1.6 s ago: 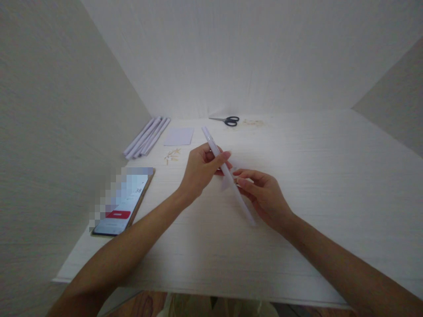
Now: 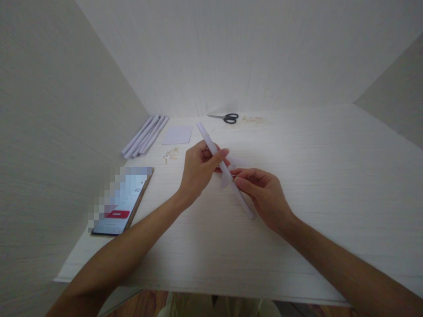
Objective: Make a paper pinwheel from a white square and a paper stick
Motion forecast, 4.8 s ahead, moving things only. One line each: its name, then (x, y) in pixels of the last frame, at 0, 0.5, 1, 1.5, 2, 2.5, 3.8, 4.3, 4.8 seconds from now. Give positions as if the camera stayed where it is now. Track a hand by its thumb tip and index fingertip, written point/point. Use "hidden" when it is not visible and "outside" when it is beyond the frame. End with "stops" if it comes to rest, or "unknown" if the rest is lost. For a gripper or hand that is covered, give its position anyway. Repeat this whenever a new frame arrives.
rolled white paper stick: (226, 172) (226, 171) (227, 169) (228, 168) (227, 169) (224, 172) (222, 162) (221, 160) (219, 159)
left hand: (230, 149)/(222, 153) (230, 149)/(222, 153) (232, 152)/(225, 154) (239, 171)/(234, 171) (236, 177)/(234, 173) (237, 183)/(235, 181) (235, 168)/(228, 167) (230, 160)/(224, 159) (230, 166)/(229, 164)
right hand: (235, 180)/(238, 179) (234, 181)/(237, 178) (235, 181)/(240, 177) (236, 180)/(241, 178) (236, 184)/(239, 179) (239, 181)/(242, 182) (242, 180)/(244, 177) (242, 185)/(249, 172) (240, 185)/(248, 169)

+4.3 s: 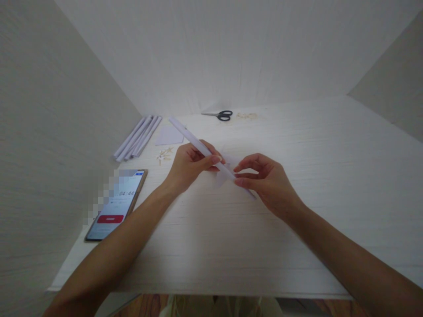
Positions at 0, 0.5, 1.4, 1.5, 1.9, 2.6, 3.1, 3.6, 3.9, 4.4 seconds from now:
rolled white paper stick: (213, 158) (211, 156) (213, 151) (211, 150) (205, 152) (200, 159) (200, 158) (200, 158) (197, 161) (196, 159)
left hand: (222, 157)/(217, 157) (222, 163)/(221, 160) (223, 156)/(225, 153) (231, 164)/(231, 161) (229, 169)/(228, 166) (228, 172)/(230, 169) (231, 173)/(231, 170) (231, 173)/(232, 171) (231, 174)/(232, 171) (231, 177)/(232, 175)
right hand: (235, 182)/(243, 168) (233, 182)/(241, 165) (237, 175)/(242, 165) (237, 174)/(240, 166) (237, 173)/(242, 161) (235, 171)/(233, 173) (236, 171)/(234, 172) (234, 174)/(234, 171) (233, 174)/(234, 171) (231, 177)/(234, 173)

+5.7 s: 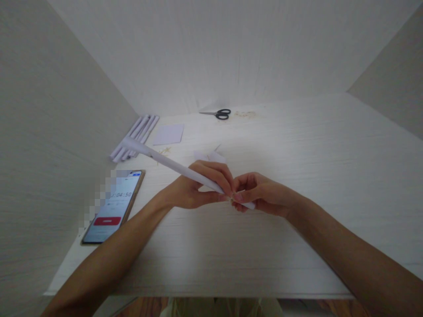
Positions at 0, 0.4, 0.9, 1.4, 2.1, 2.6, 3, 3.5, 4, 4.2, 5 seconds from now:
rolled white paper stick: (190, 173) (192, 171) (194, 169) (193, 161) (205, 156) (211, 158) (212, 162) (213, 159) (213, 160) (214, 162) (210, 159)
left hand: (228, 200)/(234, 201) (229, 198)/(229, 199) (229, 196)/(232, 196) (229, 183)/(229, 181) (229, 171)/(226, 170) (225, 165)/(222, 169) (222, 167)/(225, 167) (223, 167)/(221, 171) (225, 167)/(222, 171) (225, 167)/(222, 173) (212, 151)/(214, 157)
right hand: (233, 200)/(234, 196) (233, 192)/(236, 194) (230, 187)/(229, 191) (230, 182)/(226, 181) (227, 180)/(223, 185) (220, 183)/(223, 196) (225, 180)/(221, 194) (225, 182)/(222, 194) (225, 182)/(223, 195) (223, 180)/(220, 193) (222, 182)/(225, 196)

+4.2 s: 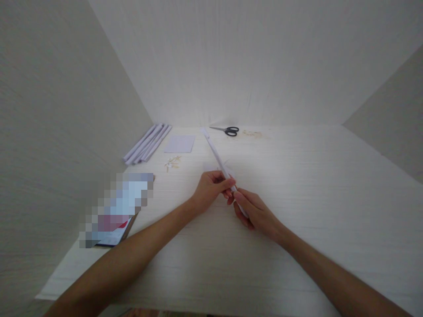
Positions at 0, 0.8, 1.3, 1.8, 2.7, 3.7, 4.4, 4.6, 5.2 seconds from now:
rolled white paper stick: (226, 174) (224, 172) (224, 175) (220, 171) (212, 175) (204, 177) (203, 193) stops
white paper pinwheel head: (223, 171) (223, 171) (223, 171) (223, 171) (223, 171) (254, 156) (252, 160) (247, 161) (211, 173)
left hand: (237, 180)/(233, 185) (227, 165)/(227, 170) (223, 157)/(224, 163) (220, 155)/(219, 156) (209, 155)/(211, 160) (206, 182)/(209, 168) (215, 195)/(218, 162) (214, 179)/(217, 172) (217, 177)/(213, 179)
right hand: (234, 192)/(230, 205) (232, 194)/(234, 209) (230, 196)/(236, 212) (231, 195)/(233, 213) (247, 180)/(246, 196) (265, 154)/(267, 158) (254, 166)/(261, 162) (254, 171)/(253, 163) (234, 184)/(230, 174)

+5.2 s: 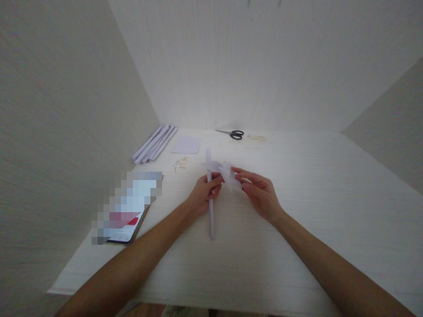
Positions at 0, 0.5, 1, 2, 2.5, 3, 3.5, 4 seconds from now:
rolled white paper stick: (211, 194) (214, 198) (214, 197) (214, 214) (205, 216) (207, 224) (206, 226) (205, 229)
white paper pinwheel head: (224, 173) (236, 187) (237, 189) (253, 175) (250, 178) (245, 181) (244, 181) (242, 183)
left hand: (227, 177)/(222, 179) (235, 190)/(229, 189) (233, 188)/(227, 184) (229, 179)/(237, 174) (230, 179)/(236, 183) (234, 184)/(235, 190) (237, 187)/(236, 191) (238, 188)/(237, 192)
right hand: (243, 185)/(240, 175) (243, 181)/(237, 182) (236, 194)/(234, 189) (256, 174)/(250, 174) (253, 178)/(247, 178) (247, 182)/(242, 180) (246, 183)/(240, 181) (242, 186)/(240, 185)

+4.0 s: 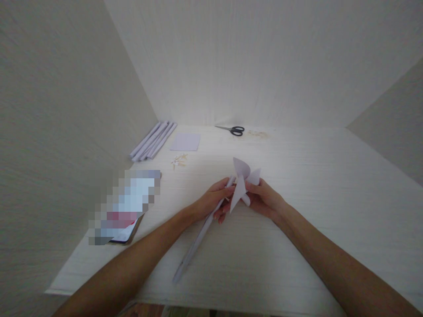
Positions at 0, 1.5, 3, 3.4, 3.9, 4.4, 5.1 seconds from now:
rolled white paper stick: (204, 229) (206, 229) (227, 184) (226, 184) (229, 186) (225, 189) (258, 157)
white paper pinwheel head: (243, 181) (239, 184) (216, 139) (216, 141) (223, 143) (223, 142) (249, 121)
left hand: (238, 187)/(238, 191) (238, 189)/(242, 192) (228, 176)/(232, 172) (228, 178)/(231, 170) (232, 182)/(228, 197) (229, 180)/(220, 194) (229, 176)/(228, 188)
right hand: (243, 185)/(241, 184) (242, 187)/(241, 185) (225, 201)/(235, 202) (228, 201)/(236, 203) (230, 200)/(236, 203) (225, 202)/(233, 206) (261, 177)/(266, 169)

